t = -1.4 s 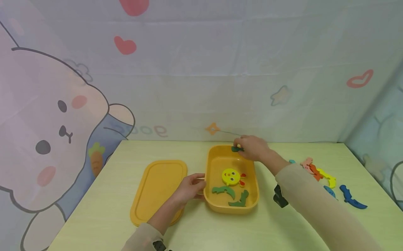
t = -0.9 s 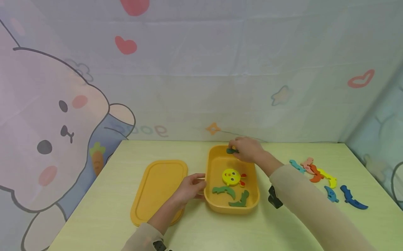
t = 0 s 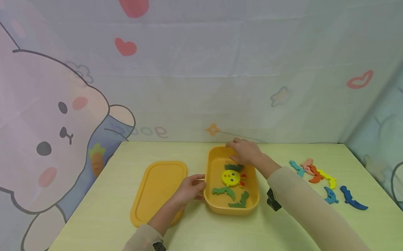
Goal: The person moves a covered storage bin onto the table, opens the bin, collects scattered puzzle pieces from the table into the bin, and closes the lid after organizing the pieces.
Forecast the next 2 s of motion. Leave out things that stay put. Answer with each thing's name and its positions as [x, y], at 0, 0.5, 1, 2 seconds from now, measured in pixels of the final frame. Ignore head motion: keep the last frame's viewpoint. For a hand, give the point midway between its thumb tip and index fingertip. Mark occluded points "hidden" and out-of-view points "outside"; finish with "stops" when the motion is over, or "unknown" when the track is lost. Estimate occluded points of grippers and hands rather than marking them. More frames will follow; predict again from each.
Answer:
right hand: [225, 151] [227, 150] [234, 149] [257, 146]

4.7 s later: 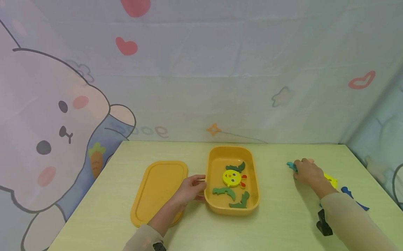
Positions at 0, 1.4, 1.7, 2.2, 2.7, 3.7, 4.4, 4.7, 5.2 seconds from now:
light blue puzzle piece: [292, 166] [285, 170] [284, 170] [280, 168] [275, 162] [259, 153] [242, 156] [239, 156] [232, 158]
right hand: [288, 167] [280, 169] [279, 169] [277, 165] [271, 160] [256, 152] [240, 154] [236, 154] [230, 155]

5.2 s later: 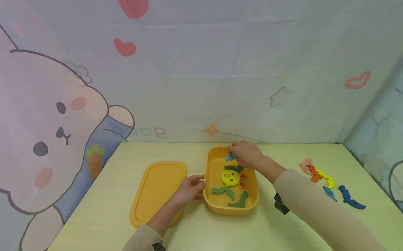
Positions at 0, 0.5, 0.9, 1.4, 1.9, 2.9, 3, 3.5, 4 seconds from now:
light blue puzzle piece: [230, 158] [226, 159] [222, 162] [220, 164] stops
right hand: [228, 155] [224, 157] [221, 160] [219, 162] [217, 160] [226, 164] [227, 165] [239, 167] [252, 166]

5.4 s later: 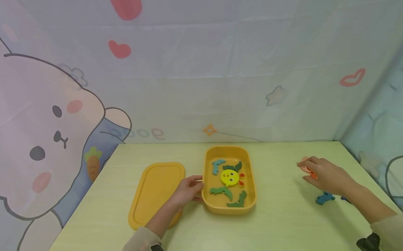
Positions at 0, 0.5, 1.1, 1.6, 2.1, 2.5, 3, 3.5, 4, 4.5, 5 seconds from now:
medium blue puzzle piece: [326, 198] [326, 198] [323, 199] [318, 199] [314, 197] [311, 196] [309, 195] [306, 191] [301, 180] [291, 173] [277, 167]
right hand: [294, 170] [302, 183] [309, 194] [308, 194] [305, 194] [302, 192] [300, 192] [298, 188] [294, 178] [285, 171] [271, 166]

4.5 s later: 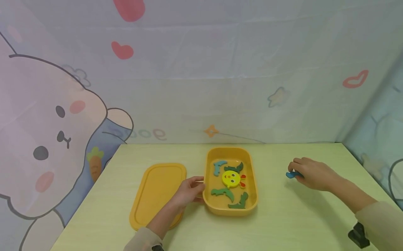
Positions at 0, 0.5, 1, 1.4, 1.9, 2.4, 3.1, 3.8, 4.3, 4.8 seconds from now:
medium blue puzzle piece: [293, 174] [279, 169] [265, 168] [256, 170] [246, 175] [237, 181] [230, 188] [227, 191] [234, 195] [234, 195]
right hand: [287, 173] [273, 167] [261, 166] [252, 169] [241, 172] [235, 178] [228, 184] [225, 185] [225, 184] [233, 180]

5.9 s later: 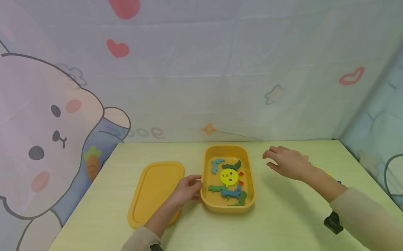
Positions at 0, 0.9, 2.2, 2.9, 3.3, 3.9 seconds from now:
pink puzzle piece: hidden hidden [303, 159] [294, 167] hidden hidden
right hand: [261, 161] [282, 156] [292, 169] [285, 167] [284, 171] [284, 171]

